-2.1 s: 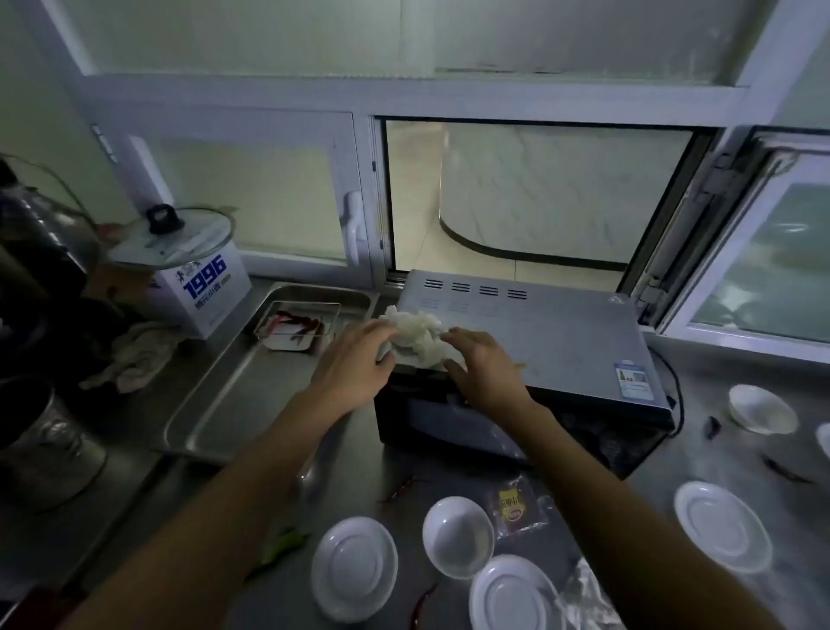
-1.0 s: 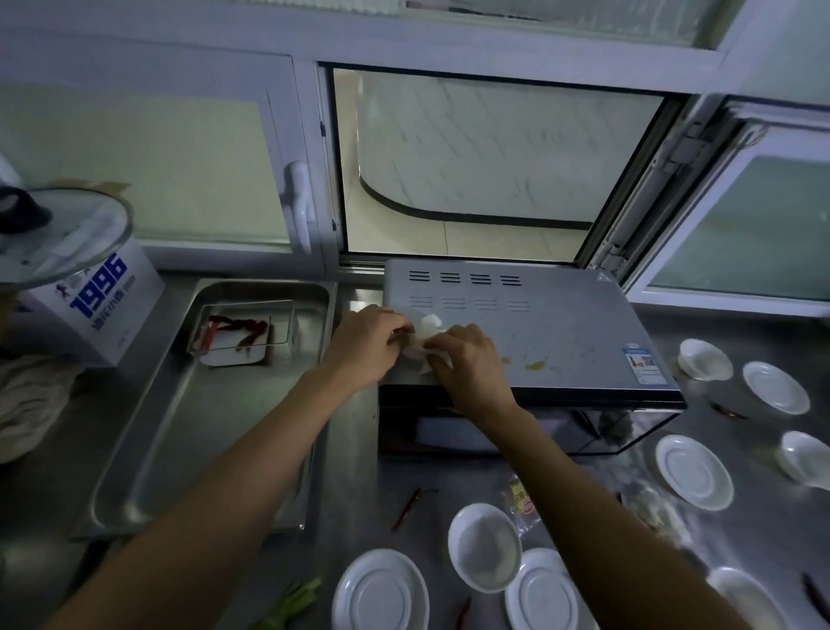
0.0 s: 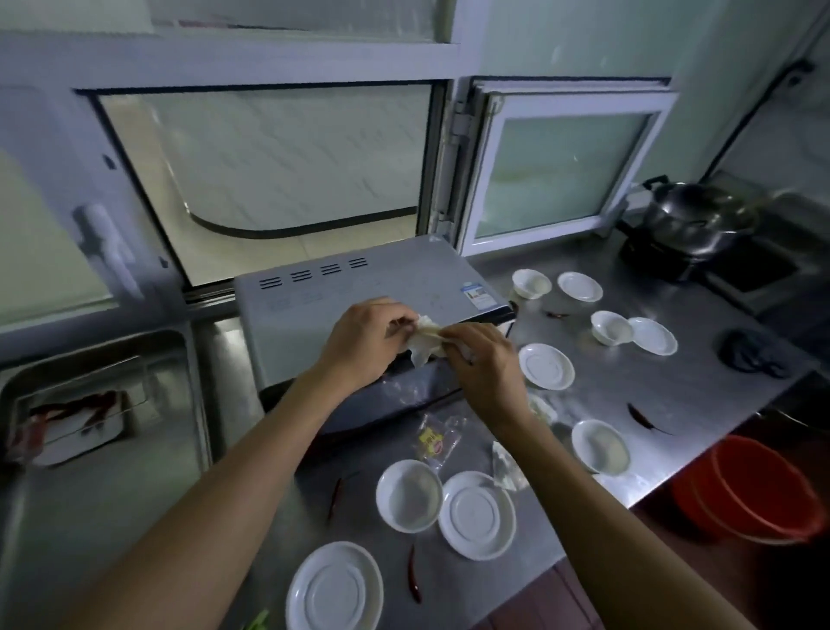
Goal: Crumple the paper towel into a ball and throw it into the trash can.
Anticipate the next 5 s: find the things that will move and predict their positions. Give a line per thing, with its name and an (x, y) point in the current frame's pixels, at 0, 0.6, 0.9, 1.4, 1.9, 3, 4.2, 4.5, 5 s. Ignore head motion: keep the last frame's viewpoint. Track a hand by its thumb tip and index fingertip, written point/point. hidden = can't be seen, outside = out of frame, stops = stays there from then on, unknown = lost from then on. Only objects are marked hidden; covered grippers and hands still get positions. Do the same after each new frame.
large white paper towel: (424, 339) (666, 409) (771, 468) outside outside (810, 498) (710, 507) stops
left hand: (412, 331)/(416, 320) (715, 405)/(723, 401) outside outside outside outside (767, 476)/(766, 477) (810, 457)/(806, 458) outside
right hand: (449, 344)/(445, 333) (774, 440)/(772, 427) outside outside outside outside (787, 501)/(785, 496) (825, 476)/(821, 472) outside

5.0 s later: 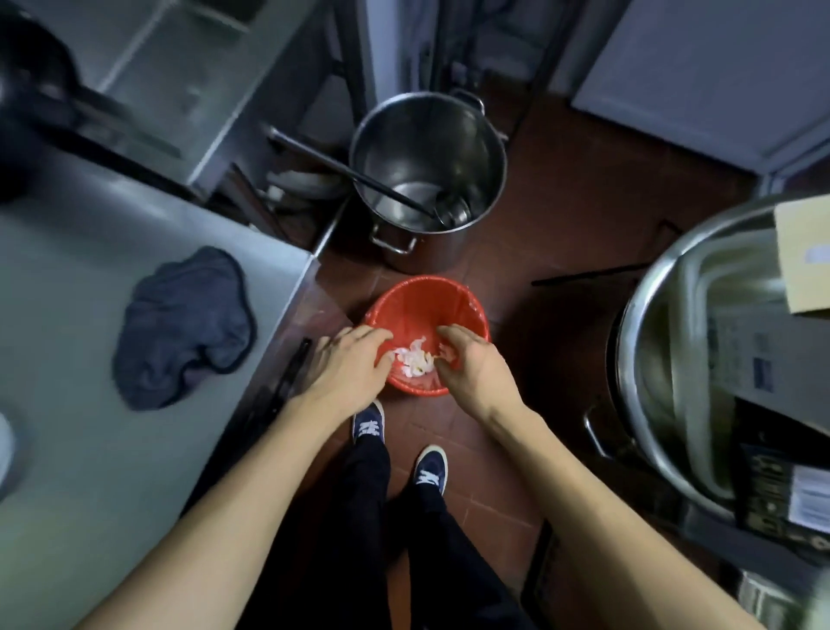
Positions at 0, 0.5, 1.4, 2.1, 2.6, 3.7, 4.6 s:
left hand: (391, 349)/(391, 331) (197, 471)/(192, 433) outside outside outside outside outside
right hand: (440, 363)/(440, 327) (289, 457)/(253, 414) outside outside outside outside outside

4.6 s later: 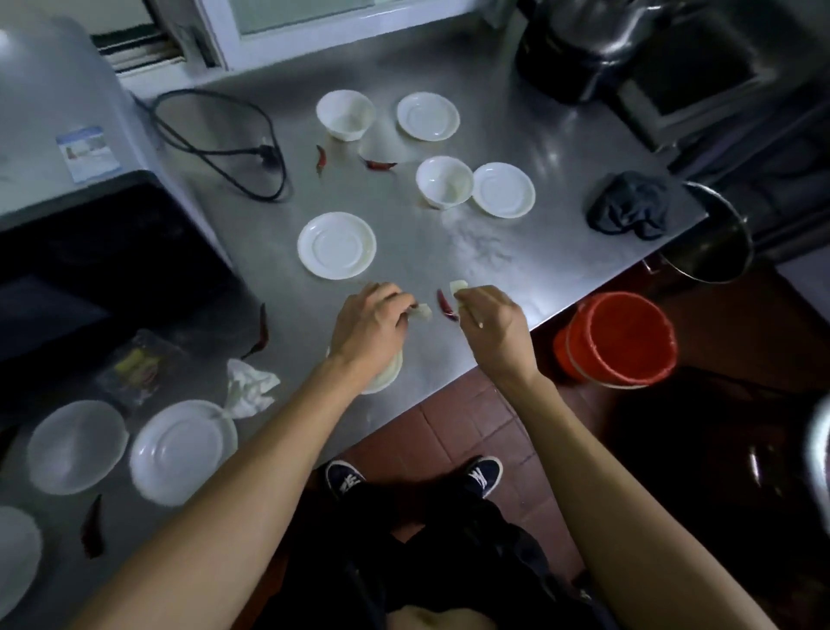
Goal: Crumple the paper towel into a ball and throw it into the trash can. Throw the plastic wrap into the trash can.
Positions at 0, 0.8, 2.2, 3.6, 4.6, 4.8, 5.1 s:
small white paper towel: (419, 312) (725, 381) (733, 297) (646, 327) hidden hidden hidden
wadded off-white paper towel: (459, 292) (763, 388) (762, 311) (659, 331) hidden hidden hidden
left hand: (396, 317)/(406, 310) (712, 372)/(721, 374) (724, 293)/(734, 293) (644, 329)/(641, 325) (795, 246)/(784, 234) (809, 242)/(795, 226) (788, 240)/(771, 221)
right hand: (465, 303)/(460, 303) (762, 410)/(761, 397) (763, 321)/(755, 314) (662, 354)/(660, 348) (829, 268)/(823, 258) outside (829, 252)/(818, 232)

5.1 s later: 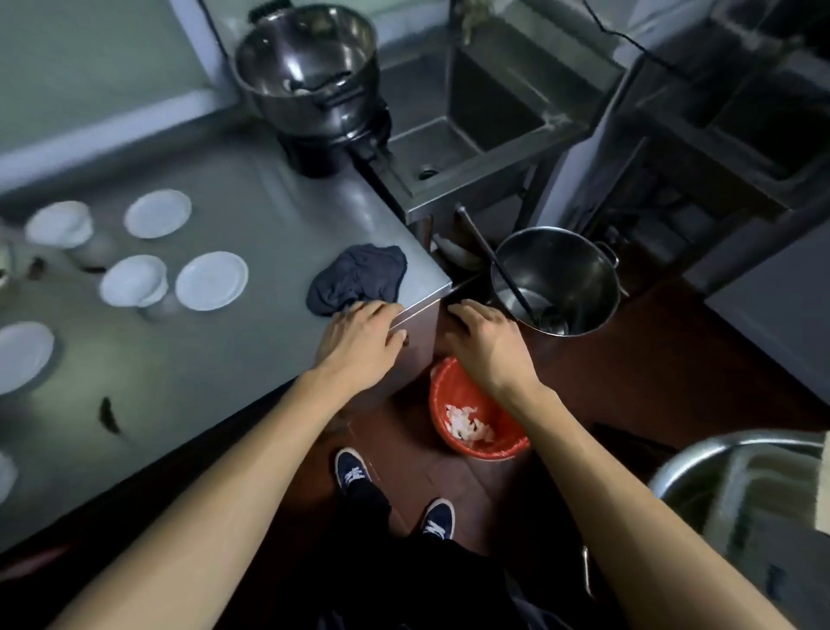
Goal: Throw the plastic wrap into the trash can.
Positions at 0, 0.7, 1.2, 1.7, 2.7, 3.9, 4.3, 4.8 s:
left hand: (401, 330)/(397, 307) (71, 451)/(62, 426) outside outside outside outside outside outside
right hand: (455, 340)/(453, 315) (152, 409)/(141, 374) outside outside outside outside outside outside

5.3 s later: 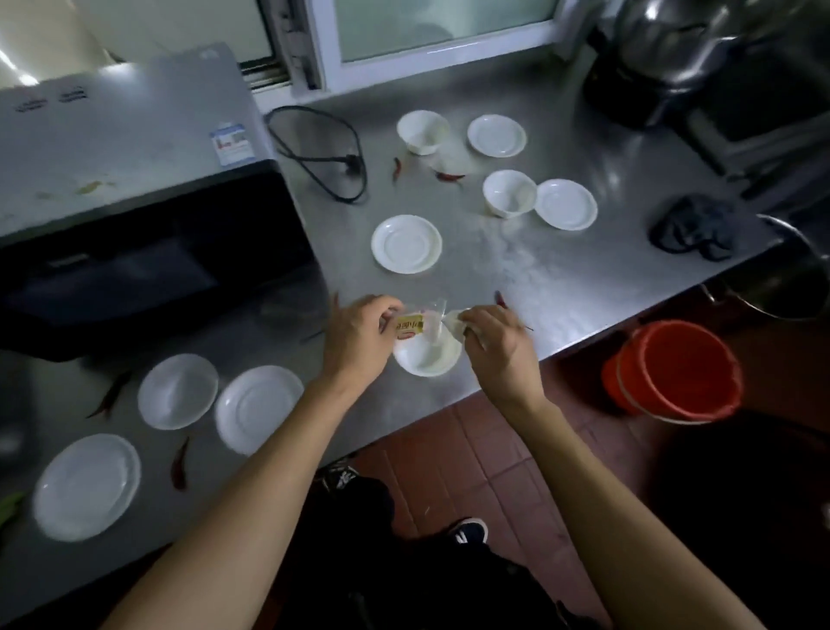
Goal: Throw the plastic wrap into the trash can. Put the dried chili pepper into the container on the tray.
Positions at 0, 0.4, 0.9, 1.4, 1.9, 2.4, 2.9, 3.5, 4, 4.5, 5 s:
crumpled white paper towel: (456, 322) (640, 387) (752, 439) (801, 394) outside (823, 383) (750, 387) (674, 392) stops
clear plastic wrapper with yellow label: (412, 325) (601, 373) (715, 399) (776, 358) (826, 350) (821, 351) (748, 354) (680, 367) stops
left hand: (391, 322)/(397, 312) (596, 366)/(607, 360) (724, 382)/(736, 377) (786, 337)/(796, 337) outside outside (754, 338)/(767, 339) (682, 357)/(692, 357) (692, 355)/(695, 354) (781, 325)/(778, 322) outside
right hand: (476, 336)/(463, 325) (669, 408)/(661, 387) (795, 464)/(786, 442) outside outside outside (794, 380)/(787, 375) (705, 389)/(698, 385) (719, 382)/(713, 377) (812, 346)/(804, 342) outside

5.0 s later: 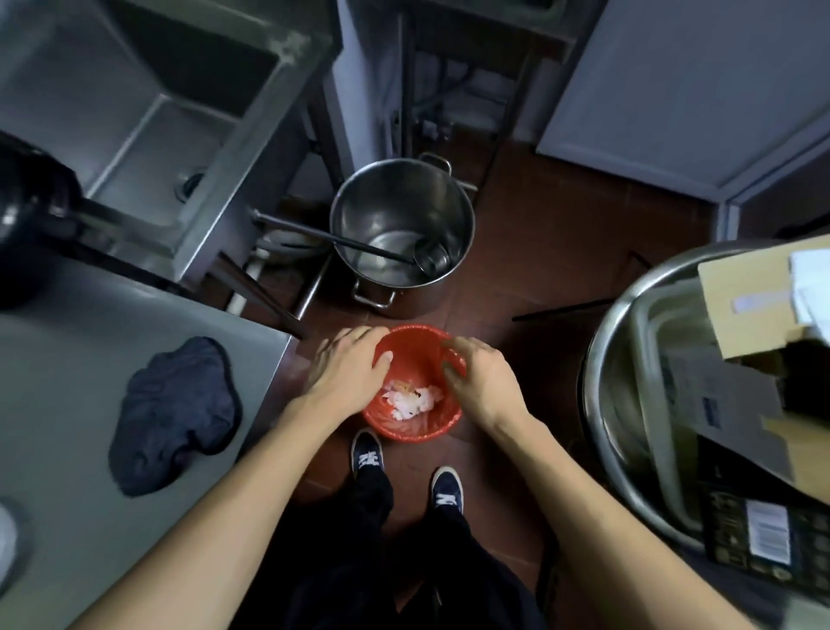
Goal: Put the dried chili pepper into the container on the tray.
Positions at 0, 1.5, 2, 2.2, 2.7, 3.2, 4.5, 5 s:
left hand: (388, 350)/(384, 327) outside outside outside outside outside outside outside
right hand: (450, 366)/(442, 347) outside outside outside outside outside outside outside

